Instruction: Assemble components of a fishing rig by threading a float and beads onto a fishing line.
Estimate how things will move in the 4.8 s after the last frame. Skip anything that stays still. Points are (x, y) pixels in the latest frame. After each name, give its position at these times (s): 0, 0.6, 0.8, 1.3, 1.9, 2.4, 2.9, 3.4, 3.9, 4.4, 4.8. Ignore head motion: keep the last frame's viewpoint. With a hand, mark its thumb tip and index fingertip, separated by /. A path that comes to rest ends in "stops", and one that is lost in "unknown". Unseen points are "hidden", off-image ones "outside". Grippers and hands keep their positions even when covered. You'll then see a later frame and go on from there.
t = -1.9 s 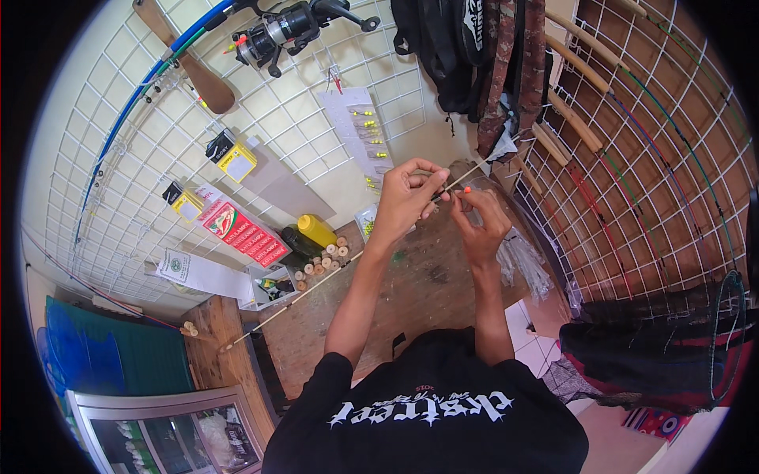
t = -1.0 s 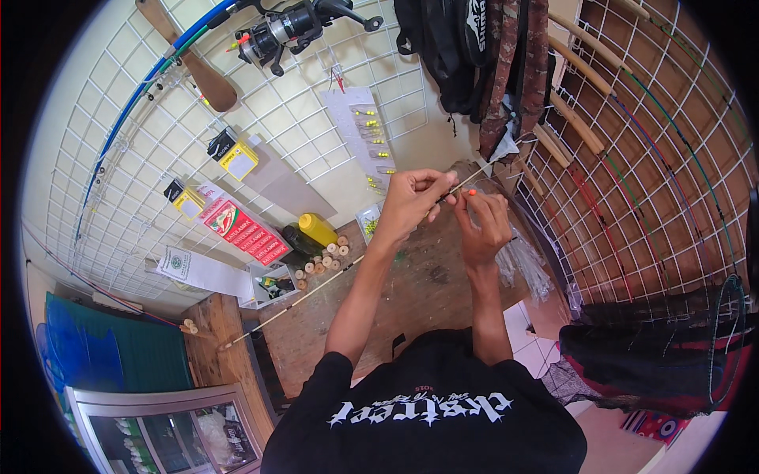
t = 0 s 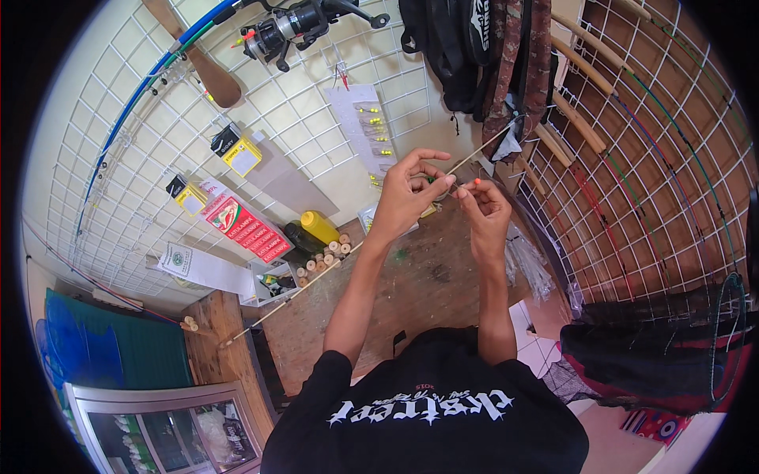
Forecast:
small orange fishing float: (477, 181) (481, 184) (478, 185) (477, 184) (472, 178) (471, 185) (473, 189) (469, 191) stops
left hand: (451, 183)/(446, 159) (453, 181)/(458, 176) (454, 180)/(456, 182) (458, 183)/(455, 187) (454, 186)/(451, 182) (454, 189)/(451, 187) (456, 191)/(453, 190) (449, 193)/(448, 187) (450, 182)/(447, 177) stops

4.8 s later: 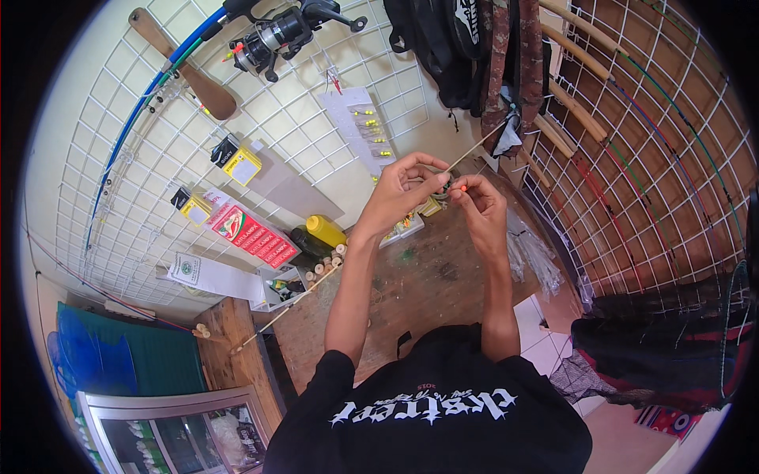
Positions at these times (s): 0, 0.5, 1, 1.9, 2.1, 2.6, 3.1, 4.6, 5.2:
thin pale fishing rod: (343, 262) (342, 262) (342, 263) (340, 262) (339, 260) (339, 262) (339, 261) (318, 277) (305, 273)
small orange fishing float: (464, 188) (463, 186) (465, 188) (466, 186) (466, 187) (455, 196) (447, 203) (470, 188) (450, 150)
left hand: (446, 178)/(444, 170) (450, 192)/(447, 168) (447, 193)/(442, 187) (433, 171)/(434, 171) (429, 165)/(431, 166) (419, 156)/(420, 161) (412, 153)/(413, 155) (366, 190)/(361, 174) (269, 339)/(261, 342)
right hand: (452, 191)/(453, 187) (454, 190)/(454, 186) (455, 191)/(455, 187) (455, 190)/(457, 186) (456, 190)/(457, 186) (445, 201)/(445, 197) (437, 210)/(436, 205) (388, 220)/(381, 216) (384, 185)/(380, 181)

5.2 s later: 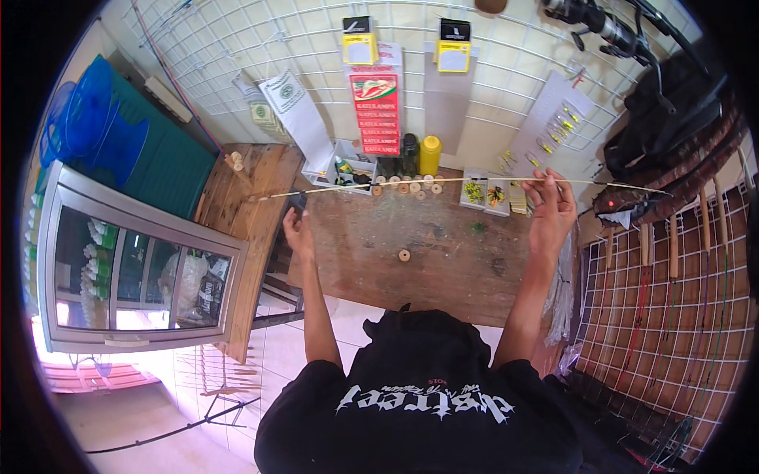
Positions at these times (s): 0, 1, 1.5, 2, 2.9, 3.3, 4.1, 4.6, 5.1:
thin pale fishing rod: (409, 181) (428, 180) (430, 179) (432, 173) (460, 187) (498, 194) (501, 195) (496, 189) (486, 184)
small orange fishing float: (612, 203) (639, 177) (653, 174) (683, 183) (677, 213) (675, 224) (671, 215) (664, 209) (653, 221)
left hand: (304, 211)/(291, 208) (292, 216)/(297, 215) (298, 221)/(302, 225) (306, 230)/(308, 233) (467, 192)/(474, 167) (609, 213)/(608, 201) (601, 207)/(601, 199) (587, 205)/(591, 188) (570, 201)/(571, 189)
right hand: (550, 178)/(545, 171) (553, 171)/(552, 162) (555, 169)/(553, 160) (558, 168)/(555, 158) (553, 190)/(550, 181) (536, 201)/(537, 193) (675, 210)/(664, 192) (638, 216)/(638, 211) (615, 226)/(614, 223)

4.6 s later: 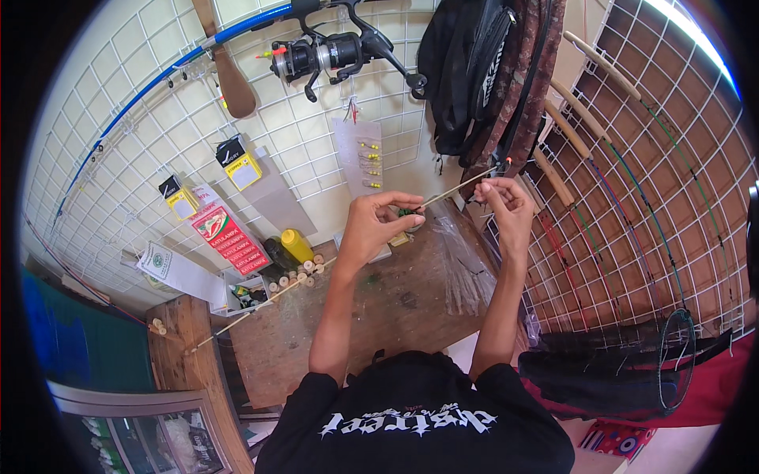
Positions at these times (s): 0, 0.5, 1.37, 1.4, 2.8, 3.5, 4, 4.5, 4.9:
thin pale fishing rod: (328, 263) (323, 262) (329, 260) (328, 260) (326, 244) (322, 256) (322, 254) (317, 257) (314, 258)
small orange fishing float: (509, 160) (505, 178) hidden hidden (509, 178) (475, 189) (469, 185) stops
left hand: (420, 220)/(418, 200) (406, 224)/(403, 212) (409, 214)/(405, 210) (409, 214)/(405, 210) (398, 198)/(395, 196) (400, 214)/(399, 203) (408, 223)/(400, 204) (406, 232)/(403, 220) (403, 220)/(400, 219)
right hand: (485, 186)/(483, 182) (468, 212)/(467, 209) (504, 163)/(498, 156) (504, 162)/(499, 156) (557, 215)/(569, 183) (430, 217)/(431, 208) (420, 220)/(418, 202) (411, 224)/(425, 193) (418, 224)/(421, 207)

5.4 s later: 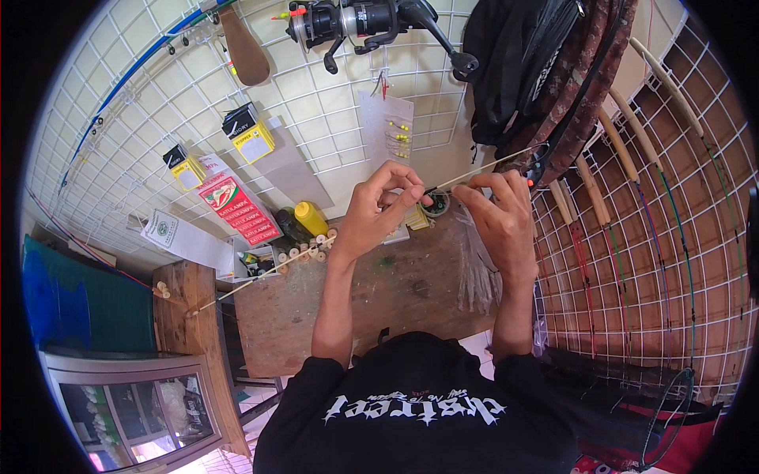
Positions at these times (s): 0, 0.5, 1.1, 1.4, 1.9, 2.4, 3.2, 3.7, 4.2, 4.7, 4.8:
thin pale fishing rod: (328, 241) (328, 240) (327, 247) (326, 249) (327, 248) (329, 249) (320, 255) (327, 252) (324, 256) (318, 262) (316, 262)
small orange fishing float: (530, 182) (524, 180) hidden hidden hidden (497, 184) (481, 191) (476, 194) (473, 186) stops
left hand: (421, 190)/(417, 183) (422, 189)/(416, 184) (417, 184)/(422, 190) (417, 187)/(420, 195) (424, 192)/(421, 195) (420, 184)/(414, 192) (402, 186)/(398, 191) (434, 176)/(431, 173) (441, 186)/(440, 184) (442, 193)/(438, 184) (440, 193)/(437, 184)
right hand: (473, 208)/(465, 192) (468, 208)/(459, 191) (457, 210)/(449, 195) (455, 212)/(447, 198) (451, 214)/(446, 202) (469, 216)/(477, 211) (445, 201)/(444, 196) (440, 205)/(444, 197) (444, 203)/(445, 197) stops

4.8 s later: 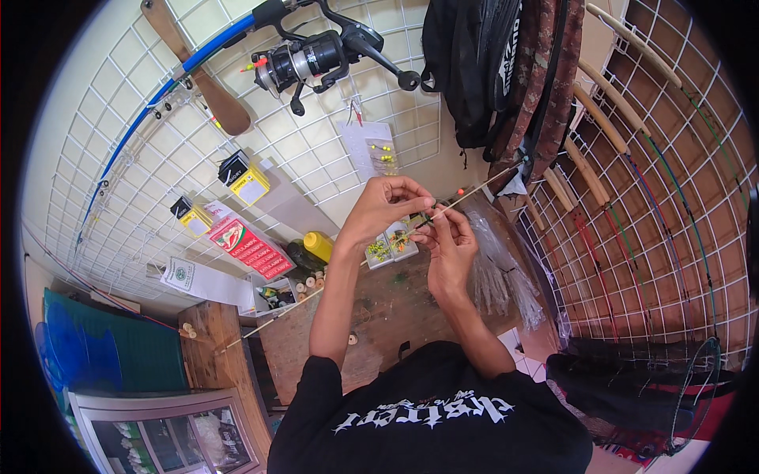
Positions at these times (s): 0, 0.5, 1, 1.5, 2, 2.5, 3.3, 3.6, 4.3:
thin pale fishing rod: (324, 288) (355, 269) (354, 267) (355, 265) (355, 267) stops
small orange fishing float: (460, 192) (455, 191) (452, 190) (449, 190) (444, 193) stops
left hand: (430, 205)/(427, 197) (437, 210)/(435, 203) (434, 208)/(429, 205) (430, 207)/(425, 200) (425, 203)/(418, 198) (427, 205)/(412, 201) stops
right hand: (439, 215)/(436, 208) (438, 214)/(434, 207) (437, 214)/(441, 204) (431, 212)/(426, 208) (425, 214)/(418, 214) (425, 220)/(426, 209) (427, 221)/(430, 215) stops

